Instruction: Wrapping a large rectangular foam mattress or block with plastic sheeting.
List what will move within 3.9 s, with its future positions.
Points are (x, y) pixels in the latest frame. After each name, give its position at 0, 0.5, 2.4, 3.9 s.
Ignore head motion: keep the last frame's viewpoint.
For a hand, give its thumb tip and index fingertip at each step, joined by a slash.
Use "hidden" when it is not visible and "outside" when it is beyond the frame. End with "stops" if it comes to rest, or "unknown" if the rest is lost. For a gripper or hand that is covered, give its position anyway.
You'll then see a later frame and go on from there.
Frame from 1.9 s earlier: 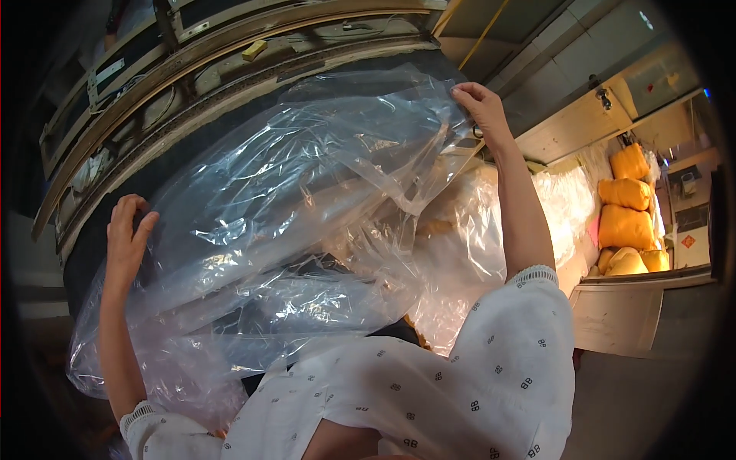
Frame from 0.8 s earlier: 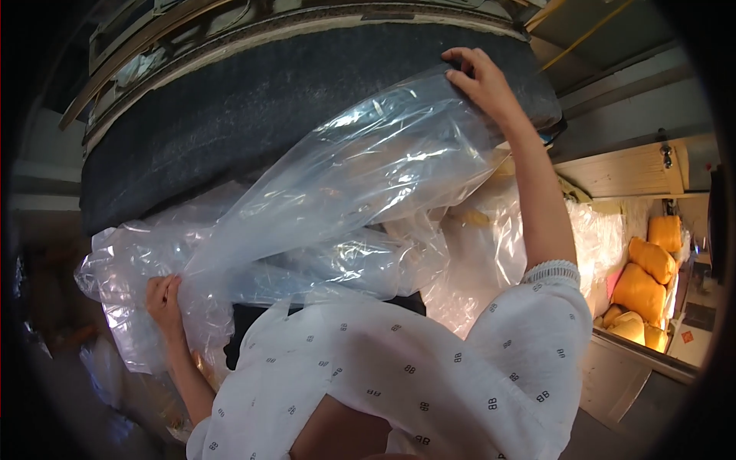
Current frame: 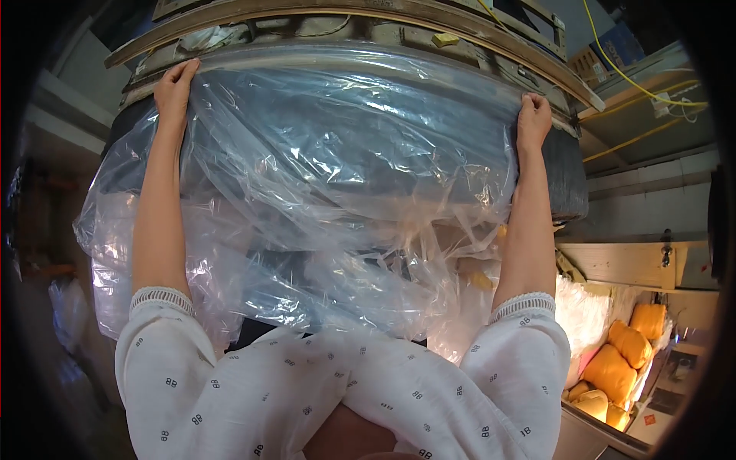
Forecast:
clear plastic sheet: (345, 167) (345, 162) (294, 233) (135, 331)
left hand: (195, 62)/(192, 62) (191, 62)/(184, 71) (150, 169)/(148, 180) (109, 295)/(92, 278)
right hand: (527, 96)/(528, 97) (534, 94)/(543, 102) (499, 140)/(504, 117) (134, 382)/(125, 355)

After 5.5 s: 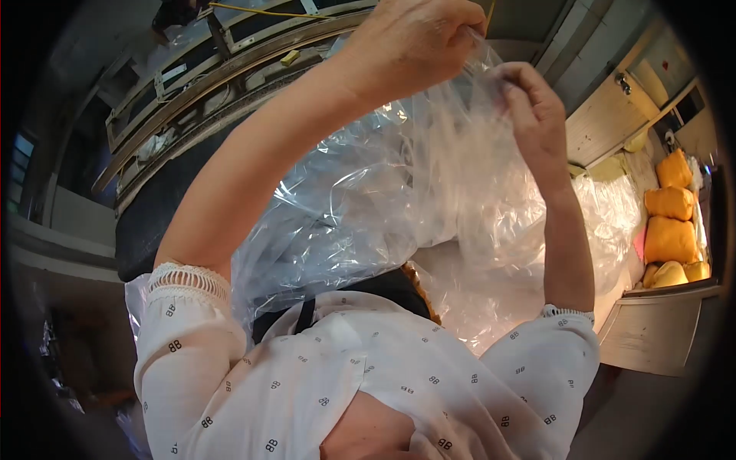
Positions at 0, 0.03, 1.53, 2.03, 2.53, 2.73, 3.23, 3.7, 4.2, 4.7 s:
clear plastic sheet: (385, 190) (392, 189) (316, 174) (361, 175) (385, 197) (356, 200) (330, 186) (335, 170) (348, 169) (389, 186)
left hand: (471, 31)/(469, 33) (469, 30)/(468, 31) (168, 45)/(165, 41) (248, 85)/(266, 95) (387, 118)/(391, 138) (372, 119)/(377, 141) (294, 137)/(293, 133) (354, 87)/(354, 74) (390, 72)/(390, 72) (410, 117)/(416, 116)
right hand: (501, 96)/(501, 70) (510, 89)/(503, 71) (615, 21)/(605, 1) (621, 166)/(614, 168) (607, 43)/(607, 23) (395, 133)/(394, 91) (414, 146)/(406, 148) (425, 197)/(418, 191) (451, 203)/(449, 198) (457, 136)/(453, 128)

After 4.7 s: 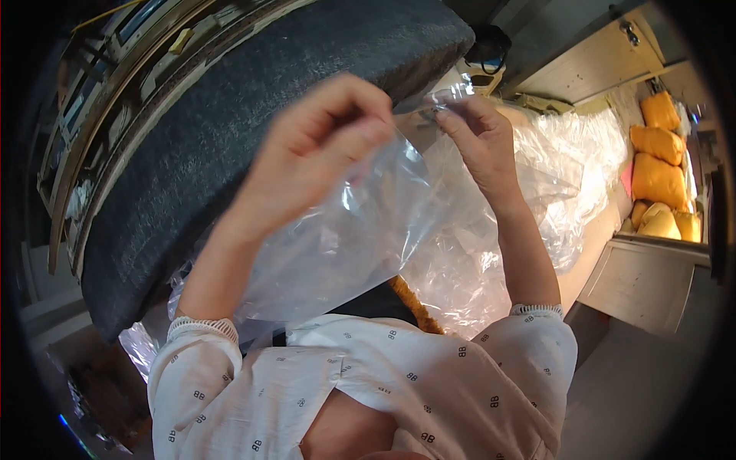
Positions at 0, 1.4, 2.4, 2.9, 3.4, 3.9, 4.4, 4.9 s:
clear plastic sheet: (339, 236) (280, 232) (359, 251) (291, 204) (222, 287) (273, 254) (193, 324) (234, 285)
left hand: (353, 128)/(366, 126) (42, 222)/(36, 214) (79, 218)/(74, 216) (85, 241)/(79, 242) (77, 316)/(83, 310) (79, 299)/(81, 299) (85, 274)/(86, 274) (86, 273)/(86, 273)
right hand: (441, 118)/(433, 104) (496, 162)/(490, 147) (669, 70)/(666, 63) (409, 16)/outside outside (338, 326)/(328, 296) unknown

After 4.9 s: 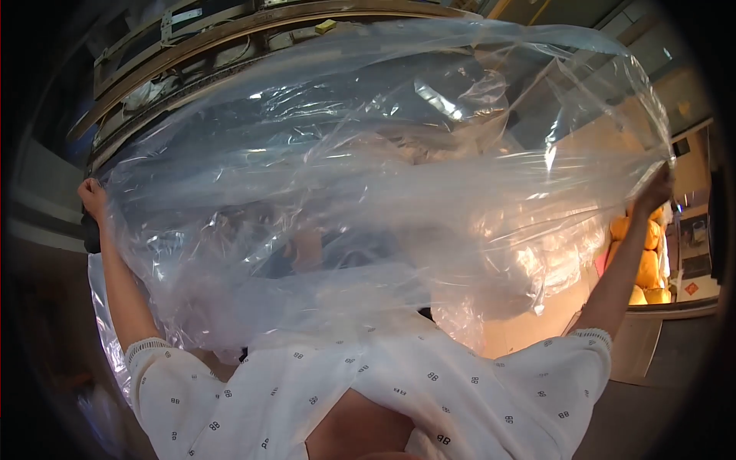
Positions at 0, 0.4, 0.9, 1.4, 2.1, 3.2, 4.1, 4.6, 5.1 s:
clear plastic sheet: (368, 184) (311, 201) (310, 218) (306, 209) (297, 220) (268, 195) (296, 180) (321, 176) (346, 184)
left hand: (93, 176)/(91, 176) (69, 232)/(66, 232) (74, 221)/(72, 221) (73, 222)/(70, 223) (60, 313)/(60, 307) (107, 141)/(105, 144) (93, 159)/(98, 166) (86, 148)/(84, 134) (348, 82)/(343, 94)
right hand: (659, 164)/(660, 166) (493, 124)/(495, 103) (467, 115)/(480, 87) (488, 119)/(485, 123) (422, 94)/(421, 91) (467, 45)/(470, 46) (479, 43)/(475, 47) (474, 83)/(468, 81) (468, 78)/(473, 66)

